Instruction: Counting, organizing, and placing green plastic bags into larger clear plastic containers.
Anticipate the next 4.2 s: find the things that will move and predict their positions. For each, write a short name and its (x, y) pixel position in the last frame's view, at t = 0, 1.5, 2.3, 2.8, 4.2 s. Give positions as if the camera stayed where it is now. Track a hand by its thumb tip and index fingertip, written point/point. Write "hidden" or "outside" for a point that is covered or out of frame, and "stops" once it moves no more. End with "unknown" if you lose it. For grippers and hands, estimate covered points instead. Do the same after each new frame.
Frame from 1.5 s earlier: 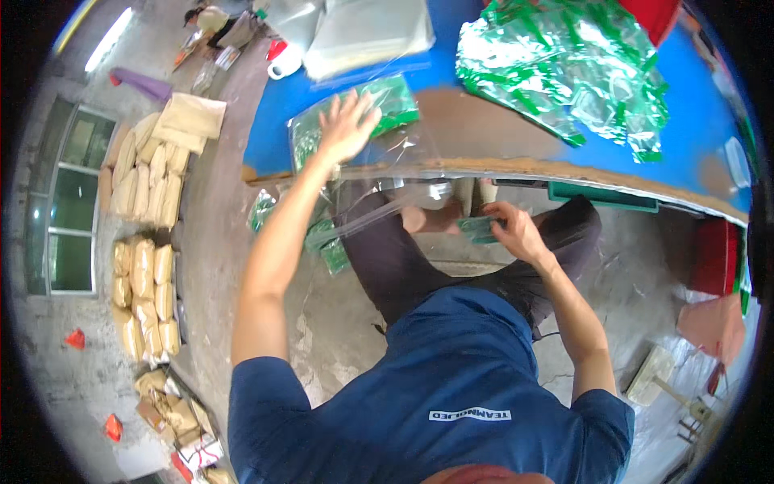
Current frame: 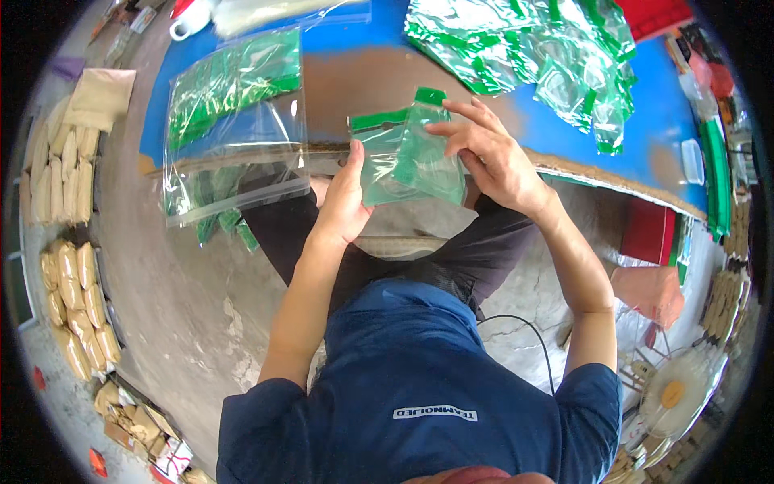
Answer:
stack of green-topped plastic bags: (405, 155) (354, 141) (405, 152) (366, 165) (378, 154)
left hand: (364, 143)/(387, 147) (364, 164)/(373, 154) (373, 161)/(387, 146) (369, 195)/(369, 169) (375, 176)/(370, 158)
right hand: (465, 152)/(454, 148) (382, 173)/(378, 160) (459, 178)/(430, 181) (424, 148)/(451, 102) (446, 52)/(448, 38)

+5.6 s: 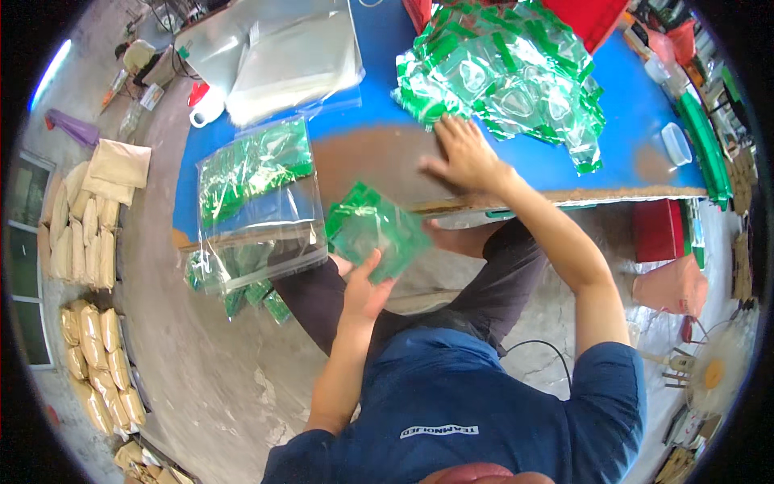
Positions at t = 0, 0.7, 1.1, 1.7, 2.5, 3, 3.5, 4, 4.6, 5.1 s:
stack of green-topped plastic bags: (375, 232) (384, 228) (360, 238) (364, 225) (356, 230) (355, 230) (354, 244) (369, 245) (374, 234) (368, 222)
small green-topped plastic bag: hidden hidden (404, 92) (404, 92) (404, 92) (404, 92) (391, 122) hidden hidden hidden
left hand: (377, 252)/(374, 235) (394, 269)/(387, 247) (369, 273)/(359, 247) (370, 254)/(364, 233) (365, 260)/(356, 236) (360, 263)/(358, 237) (358, 272)/(359, 243) (367, 275)/(369, 250) (372, 264)/(373, 239) (369, 252)/(367, 234)
right hand: (424, 163)/(441, 124) (436, 120)/(438, 108) (436, 113)/(454, 82) (423, 104)/(441, 77) (395, 136)/(391, 107) (422, 118)/(438, 94) (396, 163)/(403, 123) (477, 191)/(484, 154) (459, 171)/(475, 137) (436, 202)/(419, 184)

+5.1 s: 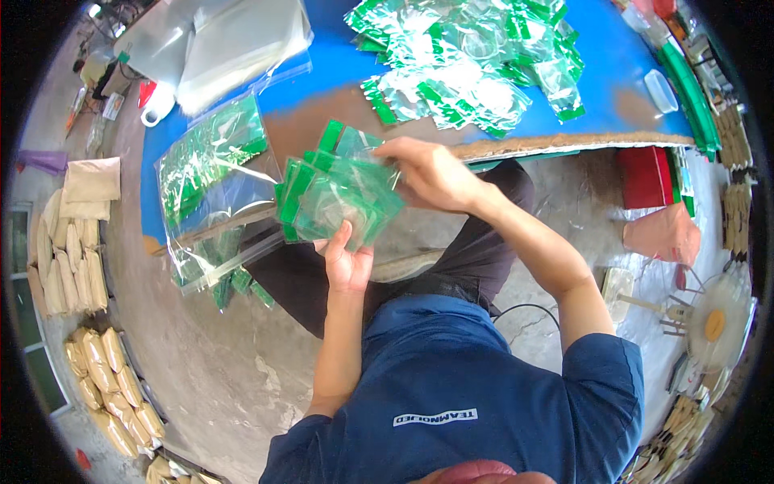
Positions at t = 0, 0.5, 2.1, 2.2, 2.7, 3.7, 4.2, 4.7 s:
stack of green-topped plastic bags: (337, 194) (328, 199) (338, 200) (332, 211) (332, 199) (318, 198) (326, 212) (335, 196)
small green-topped plastic bag: hidden hidden (399, 75) (389, 89) (385, 134) hidden hidden hidden
left hand: (342, 224)/(338, 206) (333, 239)/(333, 212) (337, 240)/(336, 212) (330, 251)/(336, 219) (336, 233)/(333, 206) (361, 228)/(338, 200) (327, 257)/(329, 225) (339, 235)/(338, 210)
right hand: (405, 162)/(384, 146) (349, 174)/(341, 150) (400, 123)/(393, 102) (395, 114)/(395, 85) (409, 122)/(389, 105) (351, 198)/(343, 188) (393, 129)/(385, 99) (378, 37)/(395, 11)

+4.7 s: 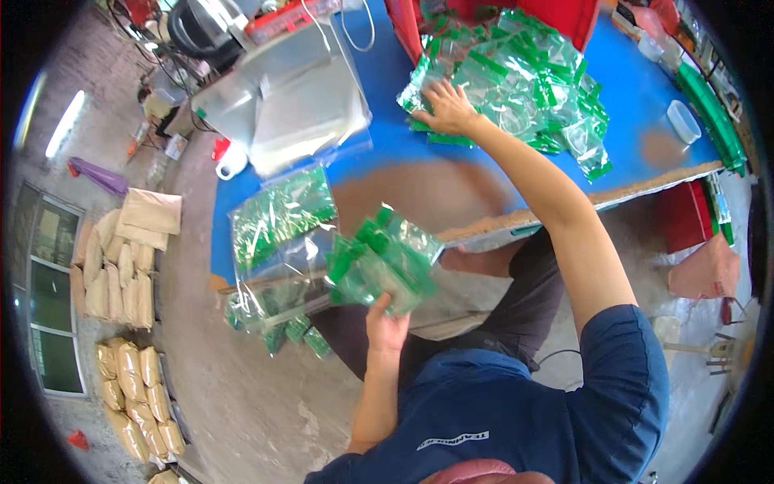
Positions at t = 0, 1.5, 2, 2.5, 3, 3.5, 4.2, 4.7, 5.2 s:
stack of green-topped plastic bags: (382, 261) (383, 264) (383, 235) (386, 188) (391, 193) (383, 191) (377, 192) (382, 201) (425, 272)
left hand: (385, 295)/(385, 274) (366, 308)/(381, 272) (380, 274)/(392, 234) (395, 222)/(339, 167) (406, 220)/(358, 164) (394, 216)/(350, 165) (403, 222)/(389, 192) (401, 238)/(389, 200) (420, 314)/(424, 274)
right hand: (412, 116)/(424, 89) (504, 141)/(520, 117) (436, 237)/(427, 224) (409, 230)/(413, 161) (410, 229)/(407, 161) (405, 231)/(405, 153) (400, 231)/(397, 172) (405, 241)/(418, 193) (432, 279)/(406, 304)

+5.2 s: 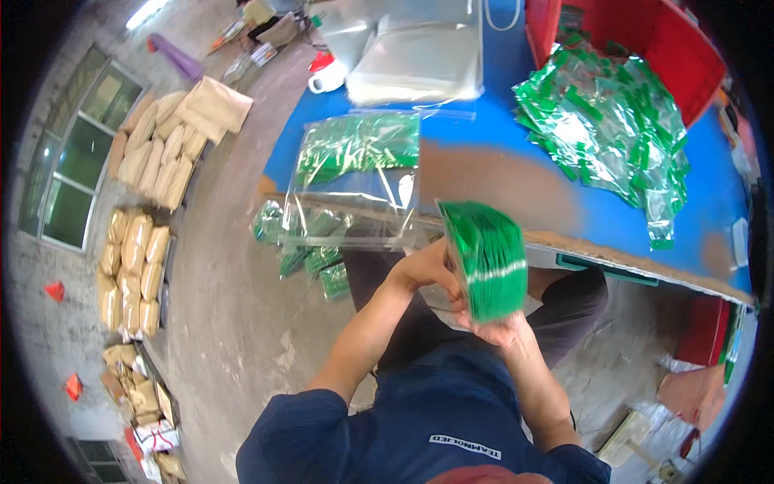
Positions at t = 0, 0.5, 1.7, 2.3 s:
stack of green-topped plastic bags: (484, 259) (510, 233) (478, 169) (490, 167)
left hand: (460, 297)/(481, 261) (477, 248)/(442, 176) (421, 150)/(443, 140) (421, 157)/(446, 156)
right hand: (488, 269)/(453, 281) (551, 252)/(507, 230) (482, 202)/(529, 139) (489, 187)/(539, 146)

